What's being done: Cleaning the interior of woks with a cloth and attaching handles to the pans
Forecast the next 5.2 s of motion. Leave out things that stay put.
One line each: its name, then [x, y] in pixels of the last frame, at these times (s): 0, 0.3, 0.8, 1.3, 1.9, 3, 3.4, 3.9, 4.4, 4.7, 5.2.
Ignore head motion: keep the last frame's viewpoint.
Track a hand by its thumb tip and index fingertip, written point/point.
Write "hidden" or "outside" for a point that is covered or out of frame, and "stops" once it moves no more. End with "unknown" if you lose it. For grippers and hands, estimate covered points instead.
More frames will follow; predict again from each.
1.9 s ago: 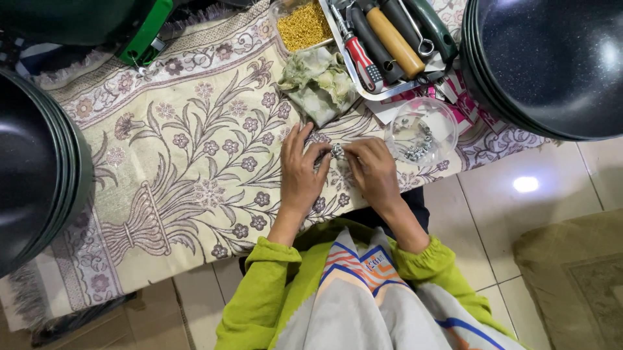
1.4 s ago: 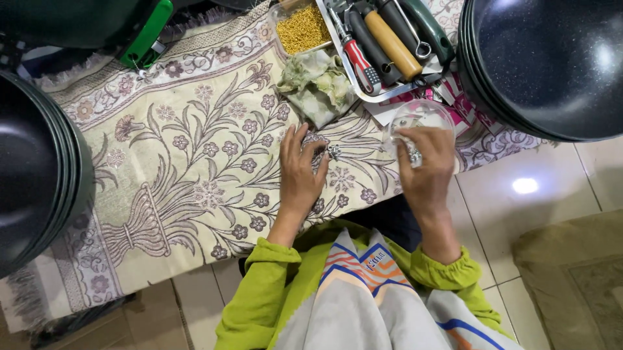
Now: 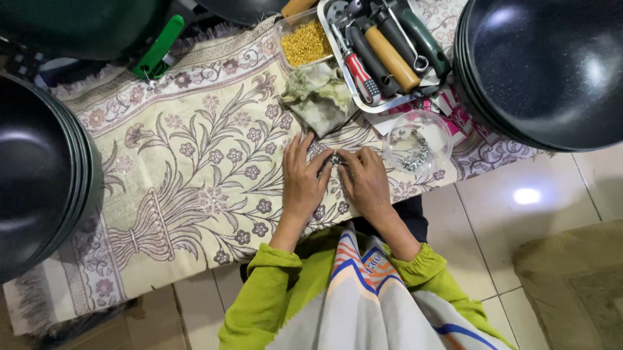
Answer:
wooden pan handle with black ends: [389, 55] [389, 55] [389, 55] [384, 53] [397, 39] [350, 130] [347, 128] [347, 122] [353, 129] stops
left hand: [331, 162]/[331, 152] [332, 158]/[319, 130] [350, 109]/[344, 90] [388, 115]/[394, 84] [379, 118]/[379, 79] [325, 158]/[315, 126] [330, 163]/[325, 134] [331, 164]/[323, 135] stops
right hand: [338, 167]/[339, 151] [339, 172]/[341, 153] [404, 90]/[408, 70] [400, 88]/[400, 60] [412, 66]/[412, 43] [357, 178]/[352, 153] [355, 169]/[351, 149] [353, 163]/[347, 141] [351, 175]/[341, 156] [388, 119]/[384, 101] [382, 97]/[394, 71]

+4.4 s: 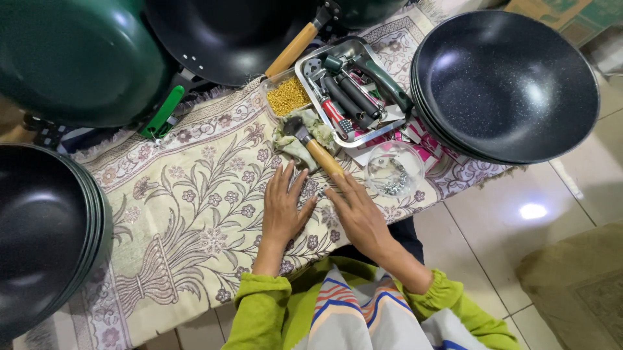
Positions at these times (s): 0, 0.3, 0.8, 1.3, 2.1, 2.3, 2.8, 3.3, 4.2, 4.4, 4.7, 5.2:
right hand: [336, 206]/[324, 189] [362, 153]/[356, 139] [358, 134]/[365, 112] [366, 126]/[369, 117] [367, 122]/[371, 130] [372, 123]/[373, 131] [367, 129]/[370, 126] [364, 110]/[363, 105] [368, 116]/[363, 107] [365, 116]/[366, 102] [368, 115]/[370, 103] [369, 115]/[371, 112]

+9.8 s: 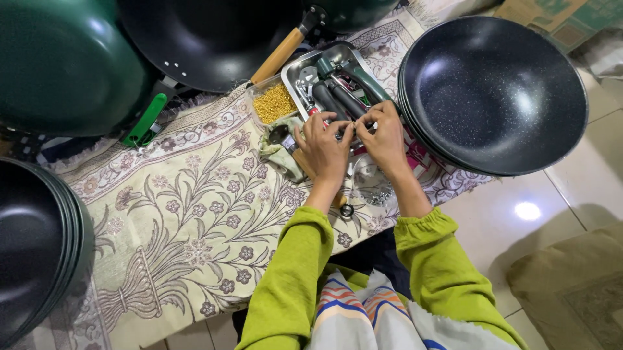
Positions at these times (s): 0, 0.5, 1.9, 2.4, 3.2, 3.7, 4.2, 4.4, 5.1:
green wok with speckled black interior: [494, 95] [494, 95] [494, 95] [494, 95] [494, 95] [494, 95] [494, 95] [493, 97] [523, 79]
small thin metal piece: [353, 122] [353, 123] [359, 118] [353, 108] [365, 130] hidden hidden hidden hidden
left hand: [352, 127]/[348, 127] [353, 129]/[350, 130] [359, 120]/[357, 119] [346, 107]/[346, 106] [289, 92]/[287, 93] [298, 98]/[292, 81] [427, 104]/[401, 69] [413, 109]/[399, 72] [412, 103]/[400, 56]
right hand: [357, 126]/[361, 127] [356, 124]/[359, 125] [361, 128]/[363, 119] [363, 112]/[360, 107] [370, 135]/[369, 129] [373, 127]/[370, 126] [534, 110]/[577, 84] [549, 130]/[585, 122] [620, 122]/outside

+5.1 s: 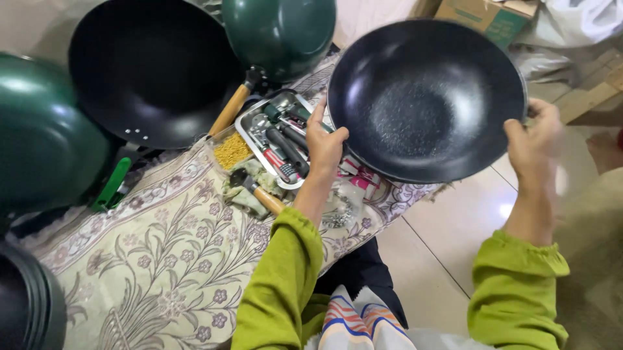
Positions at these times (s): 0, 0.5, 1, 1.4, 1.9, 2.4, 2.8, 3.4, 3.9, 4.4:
green wok with speckled black interior: [426, 101] [258, 166] [167, 292] [166, 287] [167, 277] [156, 266] [150, 254] [156, 255] [152, 256] [168, 252]
left hand: [343, 133]/[326, 97] [200, 253]/[129, 223] outside outside [253, 307]/[248, 281] [247, 284]/[242, 240] [230, 276]/[234, 245] [234, 291]/[236, 258] [245, 290]/[238, 260] [236, 269]/[217, 239]
right hand: [513, 123]/[526, 103] [371, 155]/[378, 125] [235, 218]/[223, 201] [229, 209]/[227, 192] [254, 295]/[254, 252] [269, 281]/[259, 256] [278, 251]/[265, 247] [280, 236]/[263, 231] [262, 260]/[255, 241] [234, 295]/[237, 275]

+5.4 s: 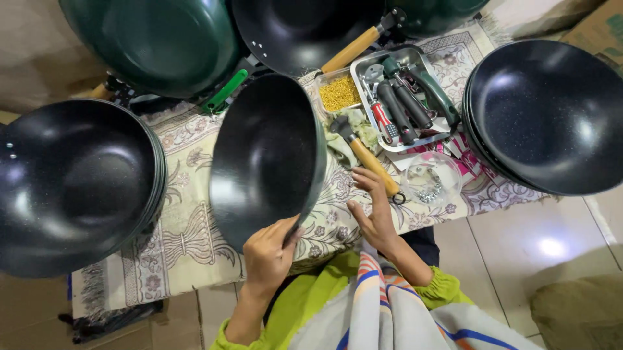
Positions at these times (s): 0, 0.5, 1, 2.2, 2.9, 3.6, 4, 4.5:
green wok with speckled black interior: [268, 163] [248, 169] [268, 206] [276, 193] [279, 193] [280, 193] [281, 193] [282, 181]
left hand: [301, 230]/[300, 215] [252, 244]/[224, 237] [275, 270]/[269, 251] [284, 259]/[271, 236] [300, 254]/[286, 229] [304, 253]/[291, 230] [304, 254]/[293, 232] [306, 235]/[297, 210]
right hand: [350, 199]/[353, 176] [332, 200]/[333, 171] [337, 191]/[337, 168] [343, 188]/[348, 161] [445, 154]/[458, 140] [478, 151]/[490, 149] [484, 151]/[486, 147] [398, 165]/[402, 138]

